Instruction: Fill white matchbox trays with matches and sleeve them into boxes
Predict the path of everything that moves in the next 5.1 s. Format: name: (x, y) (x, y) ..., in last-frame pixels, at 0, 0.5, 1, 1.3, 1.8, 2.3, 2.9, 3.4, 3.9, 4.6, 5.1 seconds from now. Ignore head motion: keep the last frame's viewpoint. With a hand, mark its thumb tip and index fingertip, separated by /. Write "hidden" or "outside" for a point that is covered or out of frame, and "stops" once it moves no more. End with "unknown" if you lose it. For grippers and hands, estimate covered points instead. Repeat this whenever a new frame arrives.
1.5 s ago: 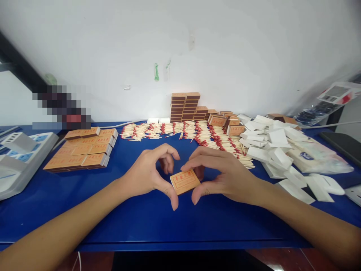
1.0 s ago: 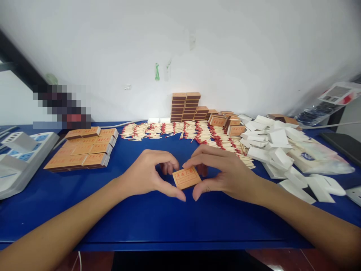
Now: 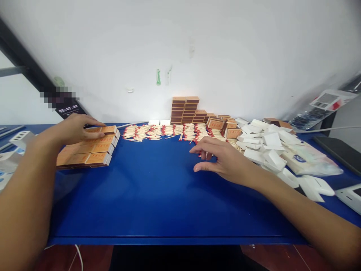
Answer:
white matchbox tray: (154, 123) (154, 123) (154, 123) (154, 123) (157, 119) (152, 112) (185, 165) (185, 169) (186, 169) (187, 168) (190, 169)
pinch of red-tipped matches: hidden hidden hidden hidden hidden hidden hidden (206, 155) (205, 157) (203, 160) (190, 172)
left hand: (108, 134)/(103, 128) (150, 140)/(148, 141) (150, 130)/(150, 132) (151, 120)/(150, 121) (156, 123)/(153, 124) (150, 112)/(150, 115) (186, 171)/(185, 164) (181, 178)/(180, 165) (181, 177)/(181, 167) (182, 176)/(182, 167) (186, 175)/(183, 167)
right hand: (192, 169)/(192, 157) (210, 140)/(211, 145) (215, 137)/(216, 141) (216, 137)/(218, 142) (219, 134)/(219, 140) (218, 136)/(219, 141) (212, 151)/(213, 154) (207, 154)/(210, 159) (207, 157)/(211, 161) (204, 157)/(209, 162) (192, 168)/(195, 172)

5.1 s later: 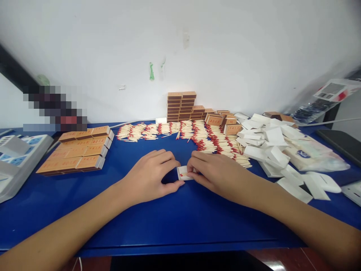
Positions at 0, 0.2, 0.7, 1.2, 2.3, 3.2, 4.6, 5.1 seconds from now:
pinch of red-tipped matches: hidden hidden (203, 158) (206, 157) (204, 156) (187, 176) hidden hidden
pinch of red-tipped matches: hidden hidden hidden hidden hidden hidden (203, 166) (187, 177)
right hand: (189, 171)/(192, 176) (190, 170)/(195, 174) (205, 157)/(210, 161) (206, 156)/(212, 160) (207, 154)/(211, 159) (190, 172)/(193, 176) (205, 165)/(213, 170) (192, 174)/(194, 177)

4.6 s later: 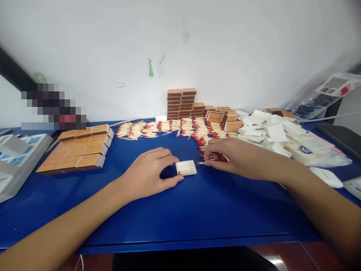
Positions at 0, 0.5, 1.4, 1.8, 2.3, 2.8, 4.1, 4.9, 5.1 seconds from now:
pinch of red-tipped matches: (205, 163) (188, 173) hidden hidden hidden hidden hidden hidden hidden
pinch of red-tipped matches: hidden hidden (207, 158) (207, 159) (207, 157) (195, 163) hidden hidden hidden
pinch of red-tipped matches: hidden hidden hidden hidden hidden hidden (204, 156) (190, 170) (189, 173)
right hand: (207, 161)/(214, 166) (194, 171)/(195, 173) (213, 158)/(215, 161) (212, 157)/(213, 160) (211, 157)/(213, 161) (199, 162)/(204, 167) (207, 156)/(210, 160) (192, 171)/(197, 174) (196, 170)/(200, 174)

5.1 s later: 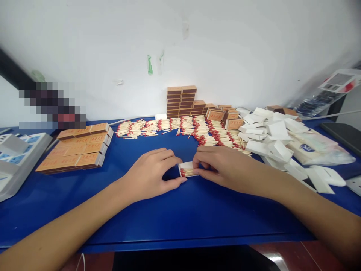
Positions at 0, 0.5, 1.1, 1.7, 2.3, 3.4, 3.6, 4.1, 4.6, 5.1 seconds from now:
pinch of red-tipped matches: hidden (207, 152) (207, 154) (189, 171) hidden hidden hidden hidden hidden hidden
pinch of red-tipped matches: hidden hidden hidden hidden hidden (203, 158) (202, 158) (200, 159) (189, 169) hidden
right hand: (196, 168)/(199, 173) (209, 150)/(212, 154) (212, 154)/(217, 158) (193, 169)/(195, 170) (203, 155)/(206, 159) (203, 160)/(210, 160) (203, 158)/(209, 162) (202, 157)/(209, 161) (193, 165)/(196, 168) (211, 145)/(213, 152)

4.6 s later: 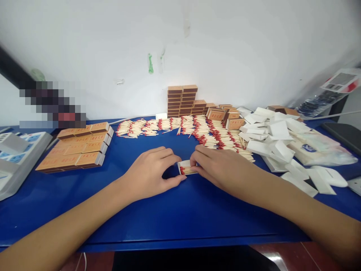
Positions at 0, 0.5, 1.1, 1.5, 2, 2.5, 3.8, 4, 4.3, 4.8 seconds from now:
right hand: (193, 164)/(197, 167) (212, 145)/(215, 151) (211, 148)/(216, 153) (208, 150)/(216, 154) (205, 151)/(214, 156) (206, 153)/(214, 158) (208, 149)/(211, 152) (209, 148)/(213, 153) (209, 147)/(209, 152) (206, 148)/(208, 152)

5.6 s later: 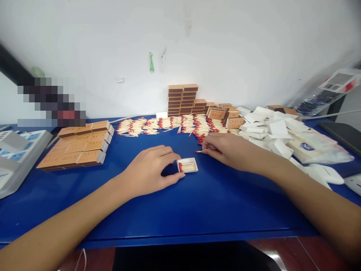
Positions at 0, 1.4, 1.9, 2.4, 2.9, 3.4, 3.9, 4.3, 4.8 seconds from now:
pinch of red-tipped matches: hidden (208, 148) (207, 149) (202, 150) (188, 163) hidden hidden hidden hidden
right hand: (204, 149)/(210, 154) (210, 147)/(219, 152) (208, 147)/(218, 153) (203, 149)/(209, 153) (192, 162)/(195, 165) (211, 144)/(215, 149) stops

